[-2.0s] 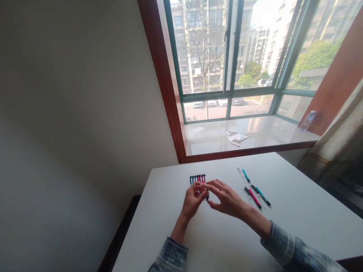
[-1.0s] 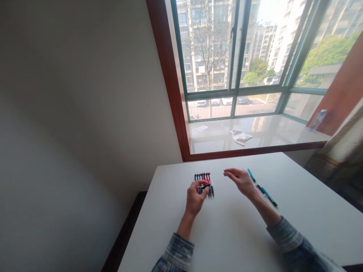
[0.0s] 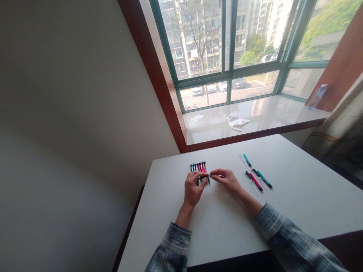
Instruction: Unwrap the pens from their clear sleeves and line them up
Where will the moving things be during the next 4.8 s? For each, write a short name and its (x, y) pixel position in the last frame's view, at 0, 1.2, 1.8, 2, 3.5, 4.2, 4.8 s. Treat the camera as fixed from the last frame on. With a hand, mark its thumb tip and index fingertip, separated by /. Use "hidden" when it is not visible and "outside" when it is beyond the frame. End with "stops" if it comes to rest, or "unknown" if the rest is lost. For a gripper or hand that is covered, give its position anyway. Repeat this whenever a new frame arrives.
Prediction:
teal pen barrel: (247, 160) (247, 160) (247, 160) (247, 160) (247, 160) (250, 159) (208, 187)
black grip section of teal pen: (205, 175) (205, 177) (205, 176) (206, 177) (200, 171) (195, 173) (203, 175)
left hand: (205, 178)/(208, 175) (207, 178)/(209, 176) (207, 178)/(209, 176) (208, 178)/(209, 176) (203, 172)/(201, 170) (200, 176)/(196, 172) (207, 181)/(205, 176)
right hand: (211, 176)/(209, 175) (211, 174)/(211, 178) (210, 177)/(210, 176) (211, 174)/(213, 182) (220, 169)/(219, 168) (245, 154)/(244, 153) (207, 180)/(207, 177)

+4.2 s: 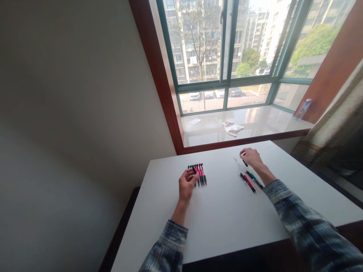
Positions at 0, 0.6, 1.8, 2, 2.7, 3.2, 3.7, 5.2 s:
teal pen barrel: (244, 161) (206, 184) (207, 177) (208, 178) (207, 180) (204, 181) (203, 181) (201, 180)
black grip section of teal pen: (195, 171) (202, 173) (202, 171) (202, 170) (201, 172) stops
thin ink refill: (238, 164) (238, 164) (238, 164) (238, 164) (241, 160) (207, 168) (213, 163) (203, 162)
left hand: (200, 173)/(196, 170) (206, 178)/(204, 174) (207, 175)/(206, 172) (208, 175)/(206, 172) (207, 177)/(205, 173) (206, 179)/(205, 176) (204, 179)/(204, 176) (204, 177)/(203, 175)
right hand: (240, 156)/(240, 155) (206, 177)/(206, 175) (241, 161)/(239, 161) (241, 161)/(238, 160) (240, 159)/(240, 159) (207, 170)/(205, 168) (214, 164)/(213, 163) (201, 168)/(201, 168)

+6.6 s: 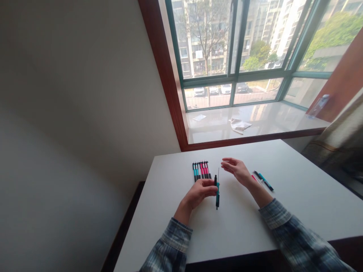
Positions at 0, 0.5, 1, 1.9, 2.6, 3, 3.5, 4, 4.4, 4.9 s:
teal pen barrel: (218, 196) (219, 194) (219, 193) (218, 190) (214, 182) (203, 172) stops
black grip section of teal pen: (216, 181) (218, 179) (217, 179) (216, 175) (231, 154) (222, 161) (223, 160) (217, 165) (215, 169) (215, 169)
thin ink refill: (218, 175) (221, 172) (220, 173) (219, 169) (214, 165) (212, 163) (214, 165) (211, 169) hidden hidden
left hand: (220, 190)/(220, 187) (222, 188)/(223, 185) (221, 187)/(221, 184) (221, 184)/(221, 181) (215, 178)/(213, 175) (207, 172)/(207, 168) (206, 173)/(207, 171) stops
right hand: (223, 163)/(222, 160) (222, 165)/(220, 160) (223, 164)/(222, 158) (219, 173)/(216, 170) (234, 154)/(230, 152) (224, 160)/(223, 159) (227, 158)/(223, 157) (222, 164)/(218, 163) (219, 168)/(217, 166) (219, 168)/(217, 167)

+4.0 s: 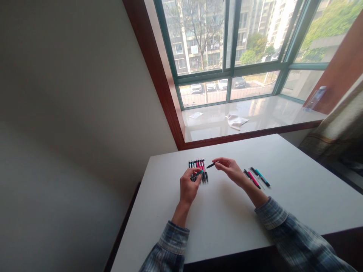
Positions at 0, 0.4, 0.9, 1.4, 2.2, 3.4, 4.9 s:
black grip section of teal pen: (211, 165) (208, 169) (208, 169) (209, 169) (210, 171) (210, 173) (213, 173)
right hand: (215, 164)/(212, 162) (213, 169)/(210, 166) (213, 169)/(211, 167) (213, 166)/(212, 166) (212, 167)/(215, 174) (212, 171)/(213, 171) (210, 174)/(211, 173)

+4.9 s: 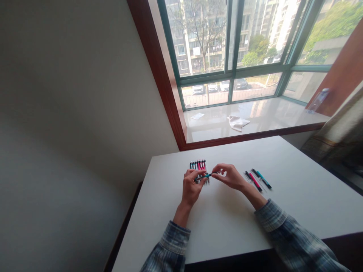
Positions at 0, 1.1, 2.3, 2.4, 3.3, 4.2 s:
teal pen barrel: (204, 177) (206, 165) (198, 176) (198, 177) (212, 166) (207, 170)
black grip section of teal pen: (214, 174) (218, 166) (204, 184) (204, 187) (213, 176) (210, 180)
left hand: (206, 178)/(206, 172) (198, 173)/(189, 159) (195, 170)/(192, 165) (193, 170)/(191, 165) (190, 171)/(189, 165) (191, 171)/(190, 166)
right hand: (212, 175)/(212, 174) (216, 163)/(217, 168) (205, 191)/(206, 187) (207, 194)/(202, 181) (215, 179)/(211, 176) (212, 184)/(207, 181)

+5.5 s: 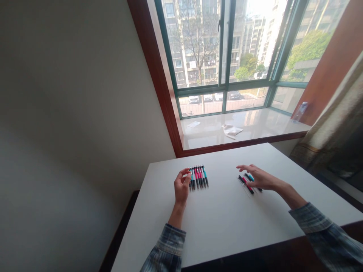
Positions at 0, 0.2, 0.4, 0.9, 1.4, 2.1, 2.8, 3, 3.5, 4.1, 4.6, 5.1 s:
black grip section of pink pen: (241, 179) (241, 179) (241, 179) (227, 177) (211, 188) (206, 182) (207, 182) (208, 182) stops
small silver pen tip: hidden hidden hidden hidden hidden (240, 176) (215, 180) (214, 181) (213, 182) (214, 182) (213, 183) (213, 187)
left hand: (191, 173)/(190, 169) (190, 174)/(190, 170) (190, 174)/(190, 170) (201, 176)/(200, 174) (214, 187)/(210, 185) (207, 184)/(207, 183) (208, 184)/(209, 182) (208, 184)/(209, 182) (209, 185)/(209, 183) (209, 185)/(210, 184) (210, 185)/(210, 184) (210, 184)/(208, 175)
right hand: (249, 182)/(237, 168) (247, 183)/(236, 170) (246, 183)/(235, 172) (230, 182)/(224, 168) (212, 192)/(206, 180) (239, 174)/(240, 176) (217, 179)/(214, 178) (216, 180)/(213, 180) (214, 182)/(212, 181) (213, 184)/(213, 185) (214, 184)/(213, 185) (213, 186)/(214, 193)

